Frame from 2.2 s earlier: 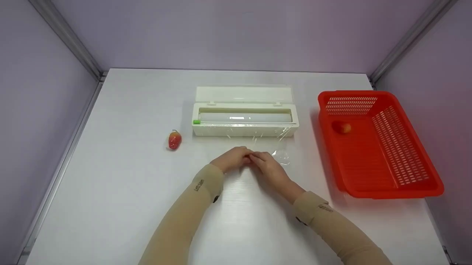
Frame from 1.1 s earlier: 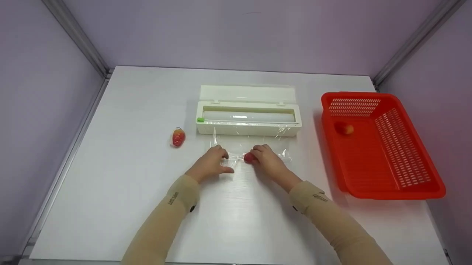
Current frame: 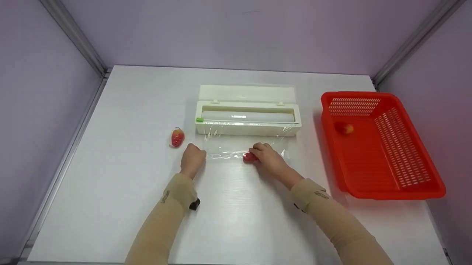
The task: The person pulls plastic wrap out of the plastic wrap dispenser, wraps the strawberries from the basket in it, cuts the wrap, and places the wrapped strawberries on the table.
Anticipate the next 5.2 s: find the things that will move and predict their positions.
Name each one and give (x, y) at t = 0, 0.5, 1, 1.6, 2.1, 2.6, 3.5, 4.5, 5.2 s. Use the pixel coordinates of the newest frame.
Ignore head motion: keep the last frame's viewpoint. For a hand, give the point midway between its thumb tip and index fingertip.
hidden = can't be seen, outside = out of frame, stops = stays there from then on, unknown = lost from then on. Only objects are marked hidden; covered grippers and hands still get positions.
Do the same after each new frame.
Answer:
red and yellow strawberry: (250, 158) (250, 154) (252, 152) (254, 149) (253, 151) (254, 148) (253, 143) (248, 140) (248, 139)
clear plastic wrap sheet: (246, 146) (246, 145) (247, 143) (248, 141) (250, 143) (251, 143) (247, 140) (244, 137) (242, 138)
left hand: (202, 152) (220, 143) (251, 153) (251, 147) (251, 150) (251, 145) (251, 138) (226, 144) (209, 137)
right hand: (251, 154) (252, 153) (254, 150) (278, 154) (284, 148) (288, 142) (281, 142) (252, 139) (251, 139)

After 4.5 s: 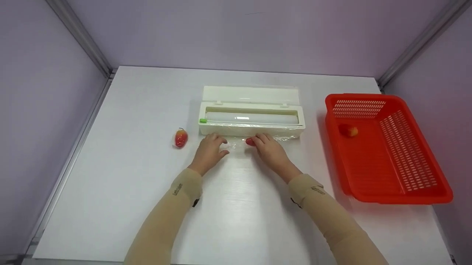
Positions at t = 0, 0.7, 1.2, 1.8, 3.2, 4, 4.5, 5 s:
clear plastic wrap sheet: (248, 138) (245, 139) (244, 137) (237, 137) (242, 136) stops
left hand: (229, 145) (212, 138) (212, 140) (208, 119) stops
right hand: (255, 140) (254, 140) (253, 141) (250, 140) (206, 121) (237, 124) (278, 125) (295, 125)

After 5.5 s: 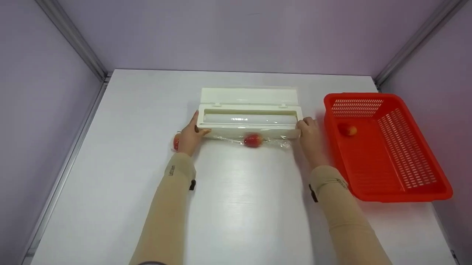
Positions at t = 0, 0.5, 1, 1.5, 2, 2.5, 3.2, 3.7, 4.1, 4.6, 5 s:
red and yellow strawberry: (253, 141) (253, 141) (248, 141) (246, 143) (251, 152) (253, 163) (251, 156) (250, 152) (253, 151) (255, 152) (249, 161)
clear plastic wrap sheet: (249, 139) (249, 139) (241, 139) (242, 141) (245, 157) (255, 168) (254, 153) (255, 151) (257, 150) (261, 152) (257, 158)
left hand: (205, 120) (205, 119) (205, 119) (205, 122) (230, 148) (246, 162) (246, 152) (245, 148) (246, 146) (250, 153) (249, 160)
right hand: (298, 126) (282, 131) (248, 141) (246, 143) (251, 150) (253, 161) (254, 150) (254, 149) (256, 150) (259, 151) (255, 159)

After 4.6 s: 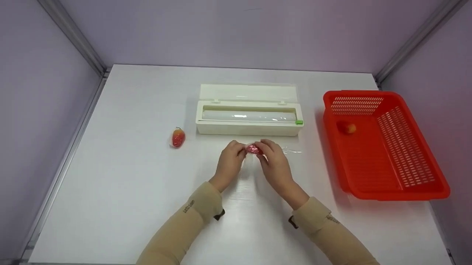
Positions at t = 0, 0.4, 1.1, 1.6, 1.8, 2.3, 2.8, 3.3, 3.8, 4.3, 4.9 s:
red and yellow strawberry: (253, 149) (247, 158) (247, 173) (251, 175) (250, 177) (247, 180) (246, 182) (215, 166) (165, 151) (152, 139) (152, 140)
clear plastic wrap sheet: (253, 149) (248, 157) (247, 173) (251, 175) (250, 177) (247, 180) (246, 182) (215, 166) (165, 151) (152, 139) (152, 140)
left hand: (248, 149) (247, 157) (244, 171) (251, 175) (252, 177) (248, 180) (246, 185) (213, 171) (166, 149) (154, 138) (155, 138)
right hand: (257, 148) (253, 156) (249, 170) (252, 164) (251, 164) (248, 167) (246, 169) (216, 160) (172, 154) (158, 144) (157, 137)

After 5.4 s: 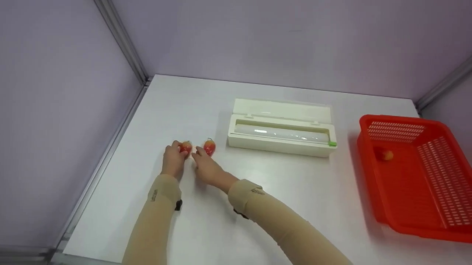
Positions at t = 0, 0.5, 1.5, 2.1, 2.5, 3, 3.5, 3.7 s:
clear plastic wrap sheet: hidden hidden hidden (282, 133) (283, 132) (284, 128) (286, 125) (287, 125)
left hand: (186, 147) (185, 145) (252, 132) (254, 126) (253, 125) (251, 122) (251, 116) (251, 113)
right hand: (195, 158) (237, 175) (317, 137) (314, 134) (316, 132) (318, 129) (324, 124) (326, 122)

